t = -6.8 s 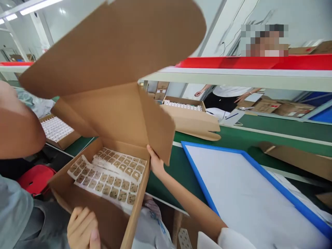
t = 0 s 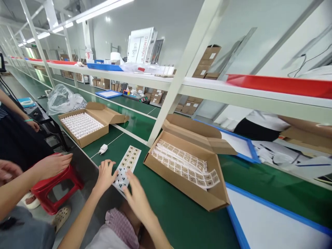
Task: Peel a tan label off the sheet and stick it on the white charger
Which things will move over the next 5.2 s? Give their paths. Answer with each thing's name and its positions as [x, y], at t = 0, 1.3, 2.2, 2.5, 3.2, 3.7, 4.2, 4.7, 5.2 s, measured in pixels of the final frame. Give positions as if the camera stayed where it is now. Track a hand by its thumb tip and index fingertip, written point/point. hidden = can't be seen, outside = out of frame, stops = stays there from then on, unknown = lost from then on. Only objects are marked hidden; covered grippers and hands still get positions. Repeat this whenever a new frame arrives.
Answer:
white backing sheet with tan labels: [128, 167] [164, 211] [161, 218] [162, 218] [165, 214] [169, 212] [175, 202] stops
white USB charger: [103, 149] [162, 205] [161, 207] [164, 202] [165, 197] [165, 194] [168, 199] [173, 206] [177, 207]
tan label: hidden hidden hidden hidden hidden hidden [194, 211] [193, 216] [187, 218]
left hand: [115, 168]/[115, 163] [165, 219]/[169, 212] [163, 220]/[166, 210] [166, 214]/[166, 205] [168, 208]/[168, 199] [167, 203]/[168, 196] [169, 208]/[168, 194] [181, 224]/[173, 201] [190, 228]/[189, 205]
right hand: [121, 190]/[121, 178] [170, 237]/[171, 229] [171, 244]/[167, 244] [167, 229]/[169, 224] [173, 220]/[170, 223] [186, 238]/[182, 242] [200, 211]/[195, 220] [199, 218]/[199, 230] [196, 223]/[193, 233]

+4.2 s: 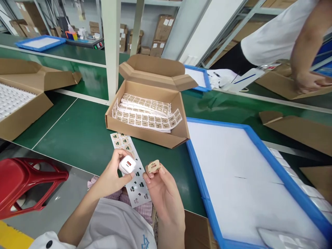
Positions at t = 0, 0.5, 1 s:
white USB charger: [128, 165] [129, 177] [125, 187]
tan label: [154, 166] [150, 178] [144, 184]
left hand: [131, 171]/[128, 158] [139, 189]/[130, 167] [146, 195]/[142, 173]
right hand: [159, 164]/[155, 174] [155, 181]/[156, 189] [151, 189]/[151, 196]

